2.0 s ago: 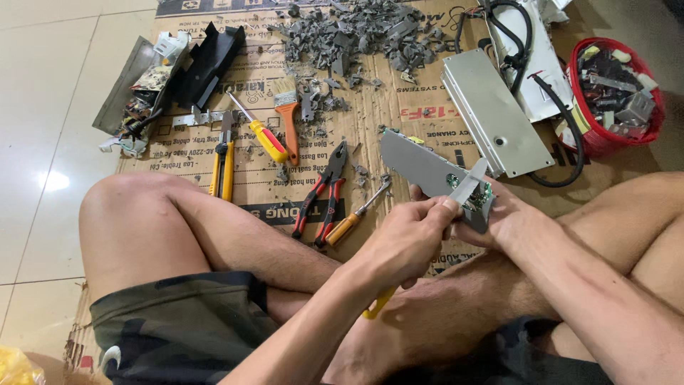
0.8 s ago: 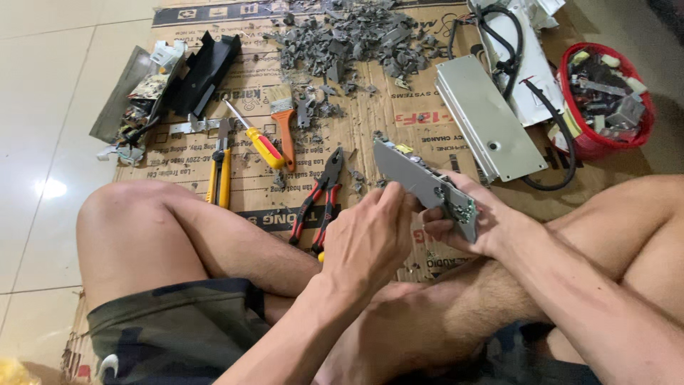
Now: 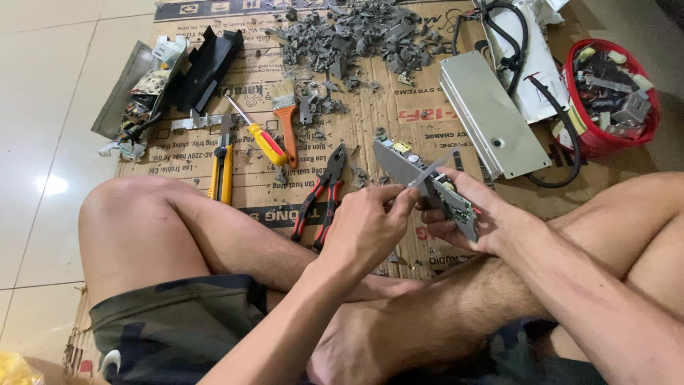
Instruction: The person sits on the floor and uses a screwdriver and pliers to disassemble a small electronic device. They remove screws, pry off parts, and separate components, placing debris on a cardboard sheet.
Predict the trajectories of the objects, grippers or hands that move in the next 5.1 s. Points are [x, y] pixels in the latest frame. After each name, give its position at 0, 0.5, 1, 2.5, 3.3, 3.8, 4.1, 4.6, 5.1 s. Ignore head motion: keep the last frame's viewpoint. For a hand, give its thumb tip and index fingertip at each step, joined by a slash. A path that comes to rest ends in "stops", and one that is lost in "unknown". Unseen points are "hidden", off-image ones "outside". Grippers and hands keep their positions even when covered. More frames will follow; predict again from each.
circuit board with gray coating: [427, 186] [425, 191] [424, 188] [424, 182] [418, 185] [416, 186] [412, 198] [408, 201] [405, 203]
knife with yellow handle: [398, 197] [360, 185] [359, 181] hidden [301, 178] stops
screwdriver with orange handle: [358, 213] [358, 213] [358, 213] [358, 213] [359, 210] [376, 212] [372, 223] [370, 222] [366, 220]
left hand: [413, 192]/[415, 199] [374, 176]/[373, 178] [374, 176]/[376, 180] [298, 168]/[295, 152] [358, 219]/[355, 216] [383, 215]/[387, 221] [375, 229]/[381, 235] [376, 223]/[382, 219] [370, 218]/[382, 213]
right hand: [434, 173]/[426, 195] [423, 167]/[413, 196] [423, 166]/[414, 191] [424, 179]/[450, 174] [411, 194]/[445, 174] [401, 181]/[443, 173] [403, 196]/[443, 187] [431, 219]/[392, 165] [402, 240]/[419, 160]

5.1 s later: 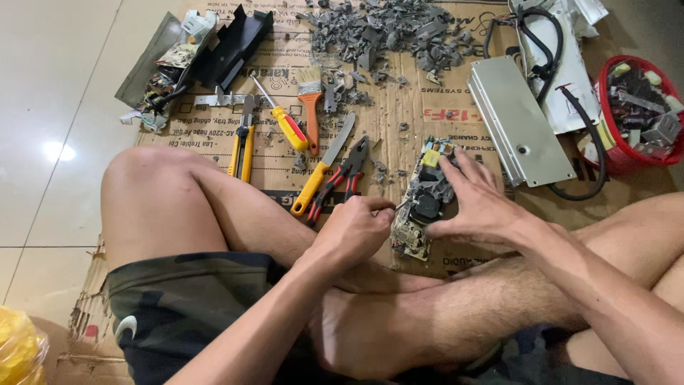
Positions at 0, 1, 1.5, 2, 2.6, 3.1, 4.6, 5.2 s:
circuit board with gray coating: [424, 200] [430, 185] [430, 183] [431, 195] [427, 199] [428, 189] [427, 197] [427, 199]
screwdriver with orange handle: [391, 211] hidden hidden hidden hidden hidden [368, 188] [368, 191]
left hand: [391, 211]/[401, 207] [426, 225]/[418, 226] [443, 217]/[431, 224] [406, 216]/[405, 227] [392, 226]/[397, 228] [409, 233]/[397, 223] [369, 192]/[374, 198] [374, 194]/[372, 200]
right hand: [418, 237]/[442, 158] [423, 233]/[444, 160] [445, 211]/[443, 153] [415, 231]/[442, 156] [406, 217]/[444, 155] [416, 216]/[445, 155] [413, 190]/[411, 192] [412, 193]/[410, 191]

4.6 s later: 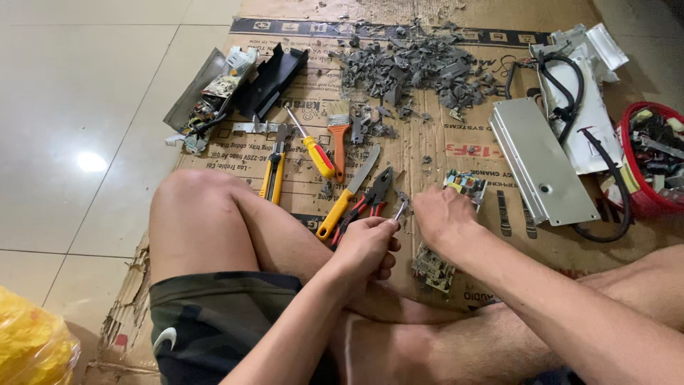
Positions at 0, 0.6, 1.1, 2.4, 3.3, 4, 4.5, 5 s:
screwdriver with orange handle: [393, 218] [393, 221] [394, 220] [416, 252] hidden hidden [417, 245] [421, 245]
left hand: [395, 223]/[398, 228] [399, 225]/[396, 230] [399, 225]/[396, 230] [414, 257]/[414, 260] [419, 253]/[413, 259] [412, 261]/[412, 250] [416, 245]/[420, 252] [419, 250]/[416, 258]

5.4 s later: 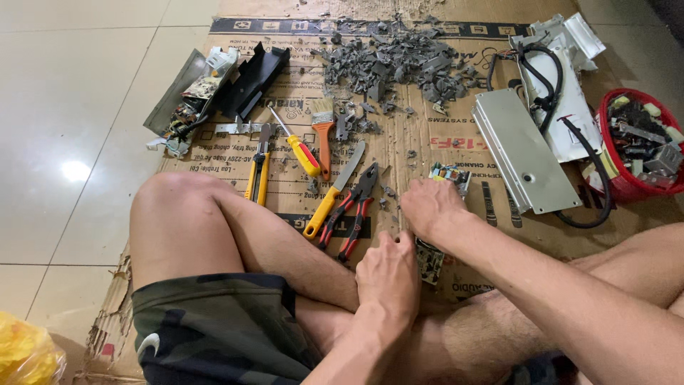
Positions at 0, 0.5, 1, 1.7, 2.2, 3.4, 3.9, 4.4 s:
left hand: [397, 255]/[400, 250] [412, 239]/[410, 245] [393, 247]/[400, 239] [397, 240]/[402, 242] [393, 233]/[404, 231] [399, 238]/[409, 237] [399, 234]/[408, 232] [396, 242]/[401, 237]

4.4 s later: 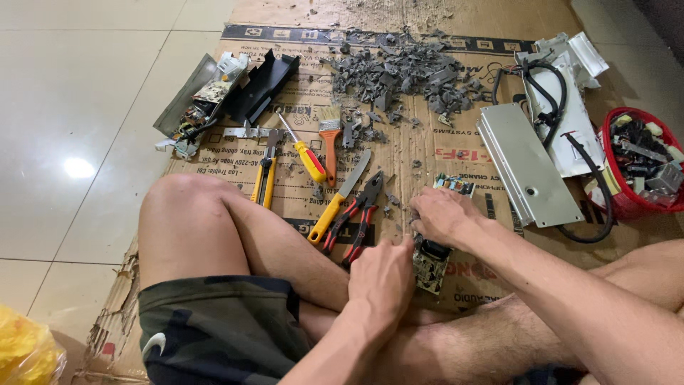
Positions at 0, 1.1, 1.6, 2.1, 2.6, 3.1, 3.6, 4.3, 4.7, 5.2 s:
screwdriver with orange handle: hidden [408, 245] [408, 243] [415, 243] [423, 252] [412, 246] [410, 246] [415, 237] [418, 233] [416, 240]
small gray metal piece: hidden hidden hidden [465, 189] [611, 172] hidden hidden hidden hidden hidden
left hand: [399, 251]/[404, 245] [412, 253]/[403, 260] [400, 257]/[399, 258] [415, 249]/[408, 255] [424, 258]/[409, 267] [414, 255]/[408, 256] [410, 255]/[413, 254] [415, 248]/[416, 241] [421, 240]/[429, 236] [419, 236]/[425, 249]
right hand: [419, 224]/[419, 222] [414, 224]/[422, 222] [411, 221]/[421, 223] [448, 196]/[454, 197] [624, 152]/[634, 146] [454, 209]/[484, 206] [431, 227]/[477, 197] [430, 223]/[474, 201] stops

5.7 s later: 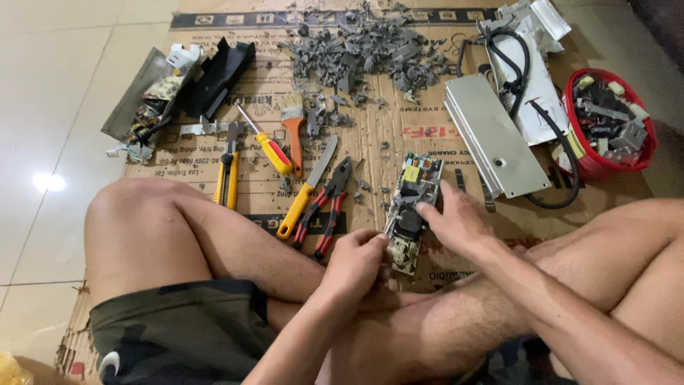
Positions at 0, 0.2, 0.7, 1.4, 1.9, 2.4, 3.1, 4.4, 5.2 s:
circuit board with gray coating: [413, 213] [412, 211] [412, 211] [414, 211] [422, 189] [414, 206] [416, 205] [415, 210] [418, 187]
screwdriver with orange handle: [386, 232] [387, 238] [387, 243] [393, 219] [391, 216] [390, 213] hidden hidden hidden
left hand: [391, 238]/[391, 240] [388, 246]/[391, 244] [389, 253]/[389, 247] [401, 226]/[397, 218] [408, 214]/[401, 226] [397, 232]/[401, 223] [403, 225]/[404, 221] [404, 219]/[409, 222] [427, 218]/[421, 233]
right hand: [415, 206]/[444, 180] [432, 205]/[439, 193] [435, 197]/[446, 189] [396, 230]/[441, 195] [400, 238]/[431, 209] [407, 229]/[430, 208] [403, 223]/[429, 204] [439, 201]/[412, 216] [399, 218]/[411, 212]

